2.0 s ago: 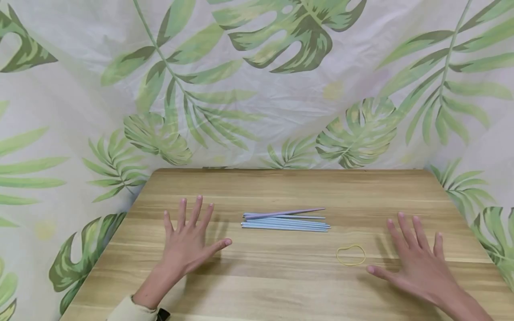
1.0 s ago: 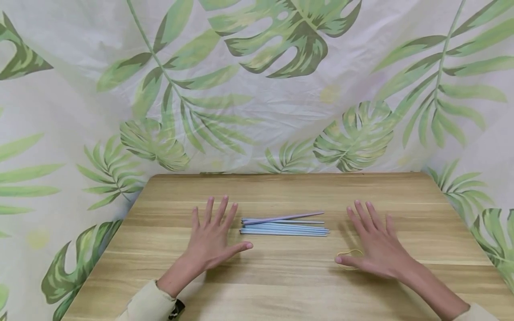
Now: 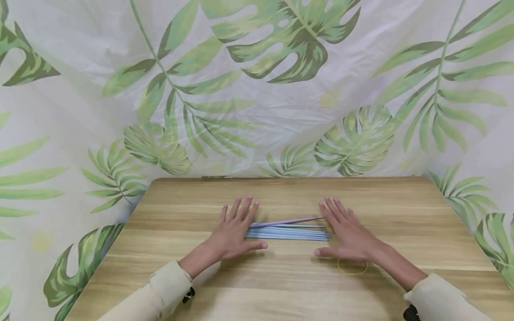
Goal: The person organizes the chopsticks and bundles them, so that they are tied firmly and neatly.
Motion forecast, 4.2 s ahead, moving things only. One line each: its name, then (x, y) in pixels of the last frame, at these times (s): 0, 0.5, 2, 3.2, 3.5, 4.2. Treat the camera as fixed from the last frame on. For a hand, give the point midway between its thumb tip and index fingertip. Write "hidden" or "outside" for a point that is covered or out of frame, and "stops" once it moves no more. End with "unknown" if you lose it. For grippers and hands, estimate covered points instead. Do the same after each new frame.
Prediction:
left hand: (253, 221) (258, 220) (258, 233) stops

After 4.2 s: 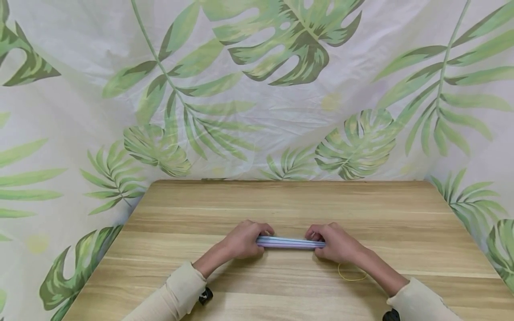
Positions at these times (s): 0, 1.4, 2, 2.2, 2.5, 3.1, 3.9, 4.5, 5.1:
bundle of blue and purple chopsticks: (290, 243) (293, 234) (293, 232) (294, 231) (294, 230) (295, 231) (297, 229) (297, 228) (289, 216)
left hand: (258, 240) (263, 234) (263, 231) (263, 229) (265, 230) (270, 234) (276, 231) (275, 230) (263, 221)
right hand: (301, 244) (303, 237) (303, 236) (303, 233) (304, 233) (303, 233) (303, 232) (303, 230) (312, 211)

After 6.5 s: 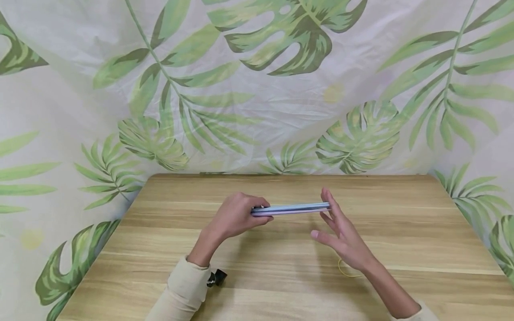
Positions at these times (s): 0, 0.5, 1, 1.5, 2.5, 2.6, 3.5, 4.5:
bundle of blue and purple chopsticks: (285, 210) (291, 217) (294, 220) (292, 216) (291, 218) (292, 218) (286, 214) (286, 216)
left hand: (261, 215) (266, 221) (269, 224) (266, 220) (264, 221) (264, 220) (258, 217) (258, 217)
right hand: (310, 208) (312, 210) (311, 203) (309, 204) (304, 209) (306, 208) (332, 249) (328, 258)

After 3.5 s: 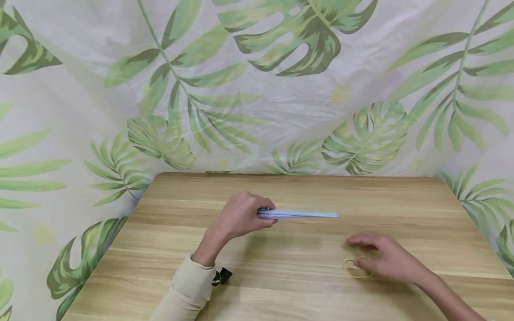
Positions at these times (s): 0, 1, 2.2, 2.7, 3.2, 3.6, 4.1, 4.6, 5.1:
yellow rubber band: (358, 267) (358, 267) (349, 229) (346, 223) (342, 218) (344, 218) (343, 213) (341, 211) (327, 213)
right hand: (338, 249) (334, 258) (336, 224) (330, 212) (325, 206) (327, 204) (327, 204) (325, 206) (321, 211)

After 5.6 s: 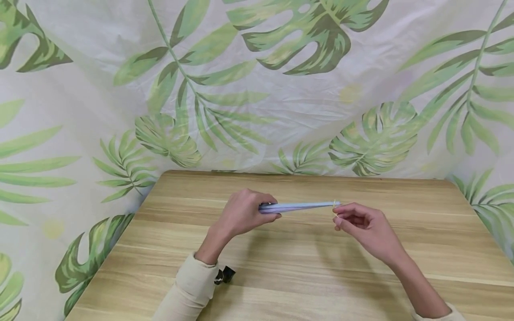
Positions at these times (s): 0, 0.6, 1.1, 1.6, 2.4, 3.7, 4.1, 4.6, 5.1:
yellow rubber band: (335, 212) (335, 218) (325, 217) (324, 220) (332, 219) (336, 221) (334, 223) (333, 222) (331, 214)
right hand: (324, 216) (320, 216) (306, 233) (310, 218) (318, 209) (317, 219) (316, 222) (325, 217) (322, 223)

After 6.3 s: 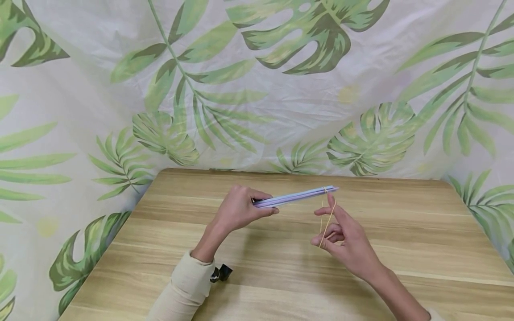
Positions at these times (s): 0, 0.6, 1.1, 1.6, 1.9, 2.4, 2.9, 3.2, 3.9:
bundle of blue and purple chopsticks: (291, 197) (296, 202) (294, 203) (297, 212) (298, 216) (298, 215) (299, 218) stops
yellow rubber band: (326, 218) (324, 224) (340, 216) (342, 218) (336, 222) (332, 217) (332, 221) (329, 225) (328, 219)
left hand: (267, 209) (271, 209) (269, 212) (269, 218) (269, 219) (269, 217) (269, 219) stops
right hand: (310, 216) (313, 220) (326, 207) (323, 216) (322, 222) (324, 221) (325, 225) (318, 226) (321, 220)

